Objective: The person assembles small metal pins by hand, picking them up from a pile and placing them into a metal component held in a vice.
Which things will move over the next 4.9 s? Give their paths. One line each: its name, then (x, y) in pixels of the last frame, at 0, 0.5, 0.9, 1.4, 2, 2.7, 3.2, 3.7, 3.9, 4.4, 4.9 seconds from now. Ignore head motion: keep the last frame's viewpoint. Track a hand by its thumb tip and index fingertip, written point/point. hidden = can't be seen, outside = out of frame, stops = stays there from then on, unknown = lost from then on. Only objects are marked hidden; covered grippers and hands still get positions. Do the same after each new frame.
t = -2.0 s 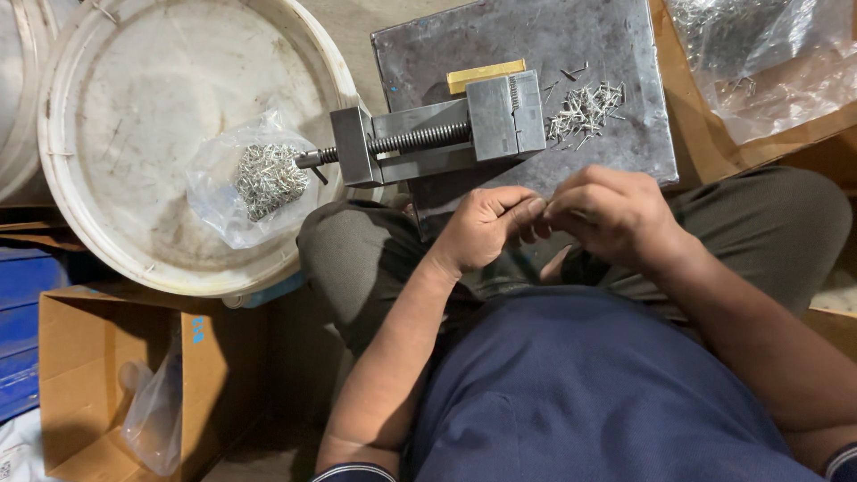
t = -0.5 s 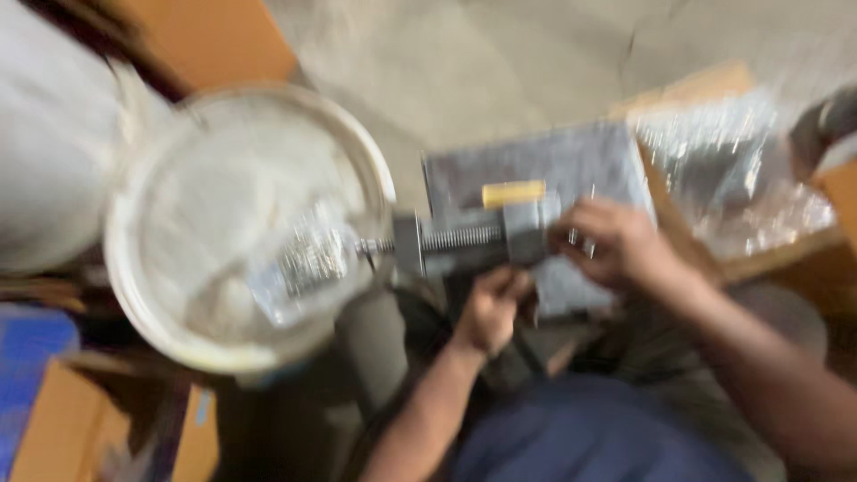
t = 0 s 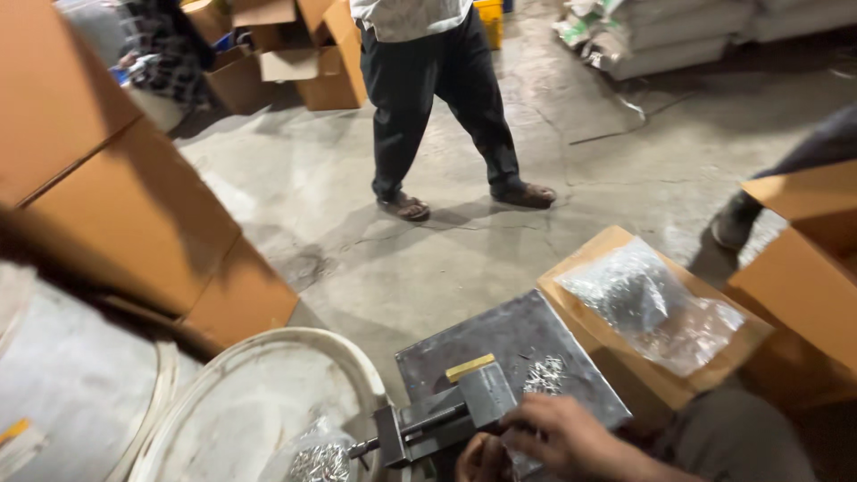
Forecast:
left hand: (499, 422)/(508, 438) (516, 415)/(526, 433) (516, 449)/(530, 448) (510, 447)/(523, 458) (511, 449)/(524, 451) (526, 456)/(528, 455) (520, 443)/(517, 437) unknown
right hand: (514, 443)/(510, 427) (527, 452)/(532, 444) (534, 457)/(539, 449) (517, 400)/(519, 393) (505, 408)/(505, 396) (570, 406)/(569, 394) (549, 413)/(554, 401) (545, 408)/(547, 404) (542, 402)/(542, 395) (542, 391)/(542, 383) (547, 394)/(546, 378)

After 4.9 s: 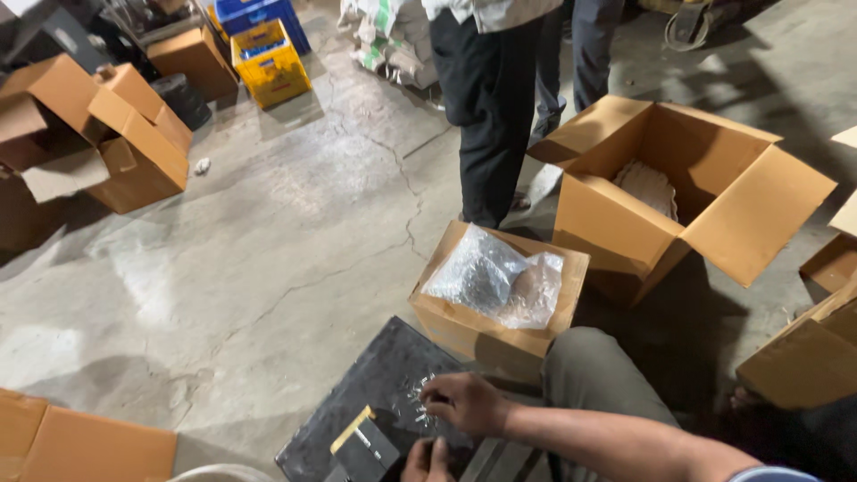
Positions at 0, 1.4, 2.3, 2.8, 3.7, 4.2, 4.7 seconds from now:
small metal pin: hidden hidden hidden (435, 410) (444, 445) (441, 451) (444, 452)
left hand: (442, 413)/(444, 413) (432, 451)/(445, 453) (443, 452)/(451, 451) (448, 454)/(454, 448) (441, 458)/(444, 442) (433, 461)/(443, 458) (436, 461)/(450, 464)
right hand: (421, 410)/(416, 395) (392, 437)/(390, 428) (433, 391)/(429, 382) (439, 409)/(437, 401) (455, 446)/(452, 444) (453, 457)/(454, 454) (457, 460)/(449, 440)

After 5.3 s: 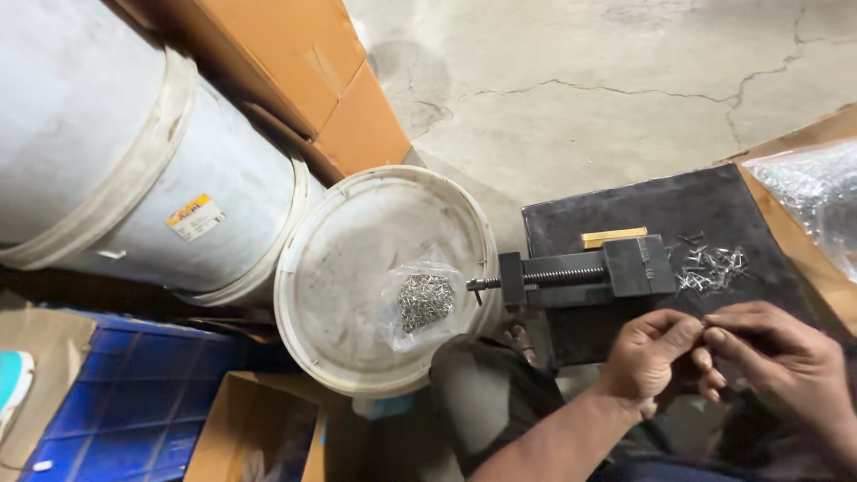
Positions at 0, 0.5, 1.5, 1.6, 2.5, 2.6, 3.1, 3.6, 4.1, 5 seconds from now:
small metal pin: hidden hidden (697, 317) (695, 317) (658, 257) (657, 258) hidden hidden hidden hidden
small metal pin: hidden hidden hidden hidden hidden hidden hidden hidden (671, 320) (663, 262)
left hand: (691, 323)/(699, 343) (680, 354)/(694, 361) (695, 320)/(696, 321) (690, 321)/(691, 320) (676, 321)/(689, 319) (677, 322)/(689, 320) (671, 321)/(685, 323) (673, 333)/(687, 336) (665, 322)/(676, 327) (669, 325)/(679, 328)
right hand: (719, 338)/(712, 324) (705, 362)/(700, 342) (712, 320)/(703, 315) (712, 319)/(704, 313) (671, 268)/(667, 257) (669, 268)/(665, 258) (714, 295)/(708, 281) (699, 342)/(697, 326) (679, 330)/(677, 321) (678, 266)/(682, 257)

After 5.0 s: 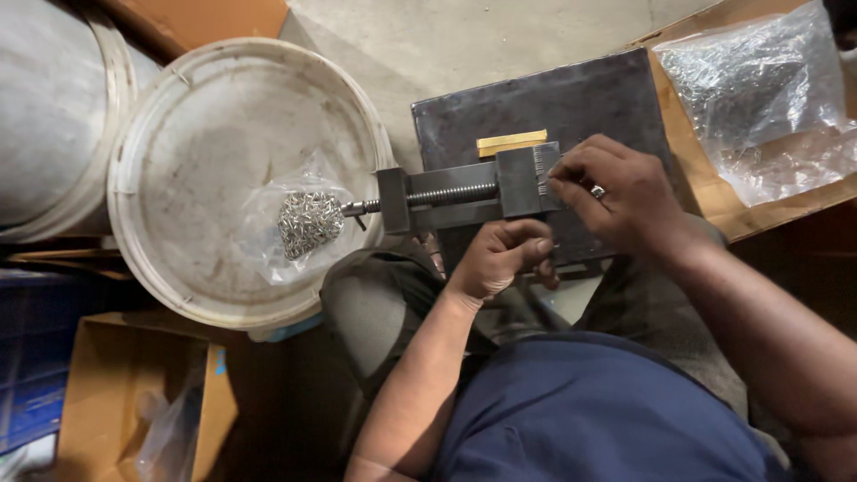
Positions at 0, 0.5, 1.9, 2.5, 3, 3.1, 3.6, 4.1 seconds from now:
left hand: (545, 243)/(554, 245) (547, 244)/(557, 247) (542, 248)/(550, 252) (545, 248)/(548, 254) (549, 250)/(554, 254) (551, 252)/(556, 255) (557, 241)/(561, 240) (568, 238)/(569, 239)
right hand: (558, 184)/(562, 174) (553, 187)/(553, 174) (563, 199)/(569, 189) (565, 186)/(562, 174) (603, 201)/(609, 180) (593, 206)/(603, 184) (596, 185)/(603, 180) (612, 187)/(614, 177)

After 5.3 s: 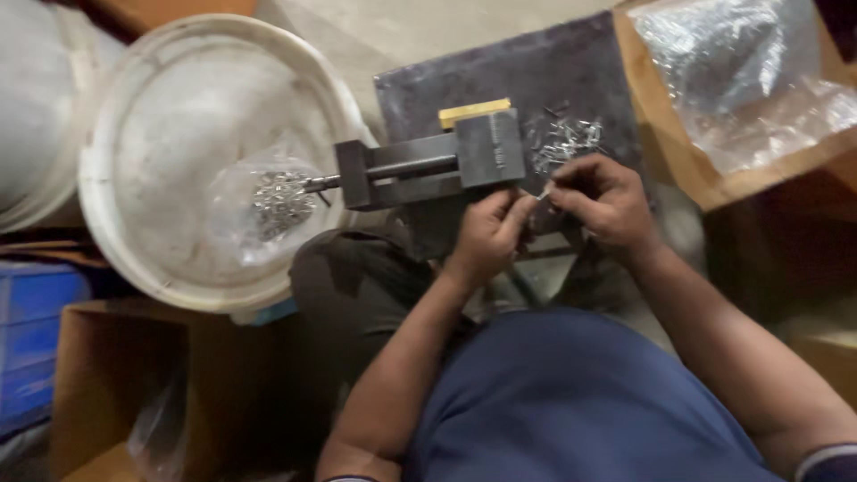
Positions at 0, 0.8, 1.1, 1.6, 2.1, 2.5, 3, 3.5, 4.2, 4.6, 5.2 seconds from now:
small metal pin: (545, 193) (537, 203) (537, 203) (543, 199) (499, 162) (497, 158) hidden hidden hidden hidden hidden
small metal pin: hidden hidden hidden hidden (536, 210) (535, 211) (538, 214) (538, 217) (505, 165) (502, 167) hidden
left hand: (529, 204)/(536, 209) (530, 210)/(536, 204) (530, 212)/(533, 204) (525, 210)/(529, 202) (525, 216)/(529, 209) (523, 217)/(529, 208) (528, 217)/(527, 210) (529, 218)/(528, 212) (502, 203)/(507, 196) (508, 203)/(514, 199) (519, 218)/(520, 210)
right hand: (558, 195)/(560, 179) (550, 209)/(556, 181) (550, 207)/(555, 182) (557, 196)/(557, 188) (511, 162)/(513, 153) (513, 165)/(511, 152) (547, 223)/(547, 214) (549, 224)/(546, 218) (516, 168)/(518, 161) (512, 170)/(514, 157) (533, 228)/(529, 228)

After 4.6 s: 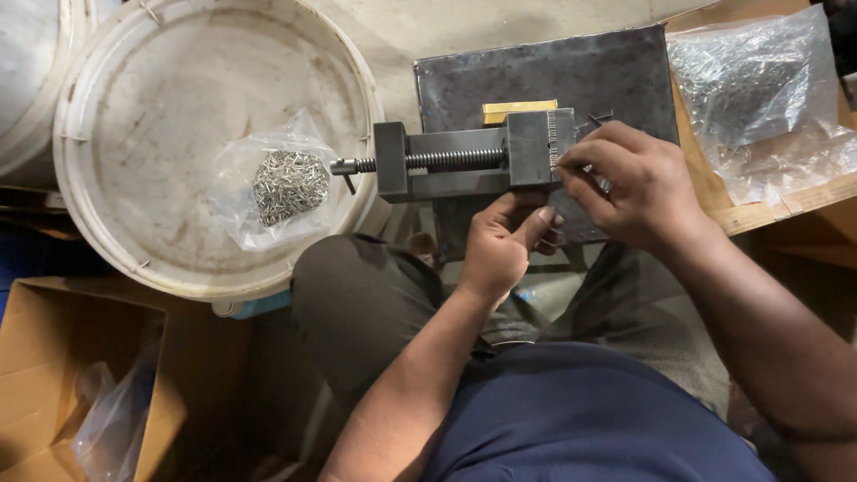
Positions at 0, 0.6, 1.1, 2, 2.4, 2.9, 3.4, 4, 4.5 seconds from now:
small metal pin: hidden hidden (579, 224) (578, 231) (556, 221) (559, 176) (555, 170) hidden hidden
left hand: (549, 210)/(554, 206) (559, 227)/(559, 218) (567, 236)/(573, 227) (576, 242)/(581, 229) (550, 218)/(555, 224) (547, 218)/(554, 201) (562, 219)/(565, 202) (559, 228)/(563, 197) (556, 228)/(560, 210)
right hand: (565, 173)/(570, 160) (574, 239)/(568, 238) (591, 232)/(590, 215) (595, 228)/(596, 221) (565, 236)/(569, 225) (578, 180)/(584, 173) (567, 173)/(570, 161) (607, 173)/(610, 165) (555, 206)/(555, 174)

